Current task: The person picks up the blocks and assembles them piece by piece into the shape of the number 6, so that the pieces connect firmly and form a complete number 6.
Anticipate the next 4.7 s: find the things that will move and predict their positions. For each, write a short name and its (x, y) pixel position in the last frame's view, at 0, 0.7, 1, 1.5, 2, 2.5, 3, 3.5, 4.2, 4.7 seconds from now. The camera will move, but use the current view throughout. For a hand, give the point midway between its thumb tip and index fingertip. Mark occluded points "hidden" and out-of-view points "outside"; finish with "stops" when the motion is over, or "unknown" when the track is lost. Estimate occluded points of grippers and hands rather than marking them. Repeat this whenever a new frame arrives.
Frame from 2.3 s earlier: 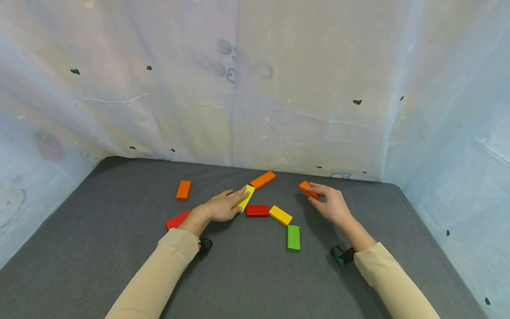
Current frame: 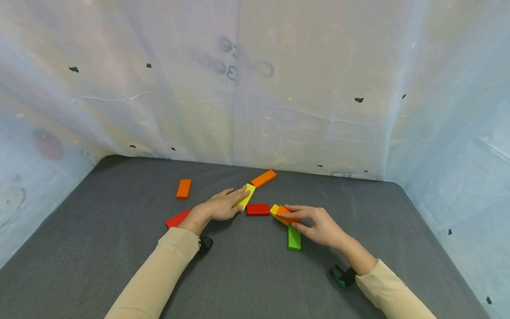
orange block: (288, 215) (287, 227) (286, 232) (282, 241) (279, 250) (276, 259) stops
right hand: (285, 222) (284, 235) (283, 239) (280, 248) (277, 256) (275, 263) (276, 262) (279, 257) (287, 242) (287, 242)

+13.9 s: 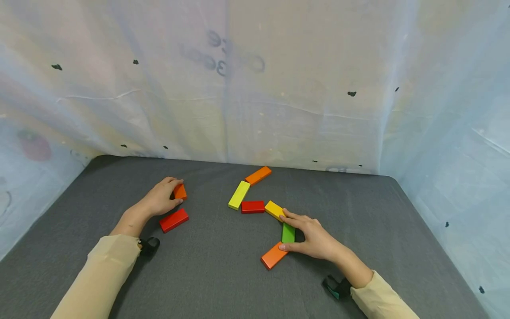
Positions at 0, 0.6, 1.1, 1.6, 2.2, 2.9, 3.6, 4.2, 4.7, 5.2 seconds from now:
orange block: (180, 191) (182, 191) (184, 190) (189, 190) (197, 193) (205, 199) (212, 207) (218, 215) (223, 220) (228, 224)
left hand: (179, 191) (180, 190) (183, 189) (187, 189) (195, 192) (204, 199) (211, 207) (217, 215) (223, 220) (228, 225)

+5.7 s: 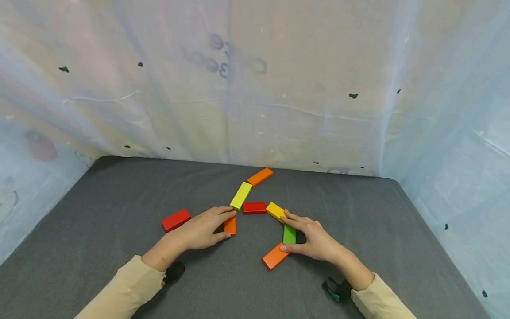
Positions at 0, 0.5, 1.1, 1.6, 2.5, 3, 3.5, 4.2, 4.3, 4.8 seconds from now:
left hand: (229, 225) (226, 227) (229, 228) (232, 226) (233, 224) (218, 222) (202, 221) (186, 223) (185, 223) (182, 228)

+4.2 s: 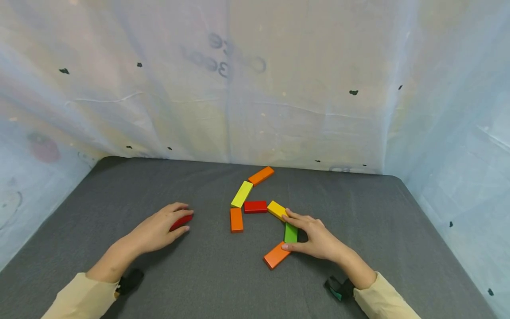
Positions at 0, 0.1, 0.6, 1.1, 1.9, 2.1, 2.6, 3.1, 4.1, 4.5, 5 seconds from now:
red block: (180, 222) (180, 222) (178, 226) (179, 233) (186, 235) (187, 236) (189, 238) (203, 239) (231, 256) (240, 255) (244, 253)
left hand: (187, 222) (186, 222) (183, 228) (180, 235) (184, 237) (187, 238) (189, 239) (203, 242) (232, 259) (241, 257) (238, 254)

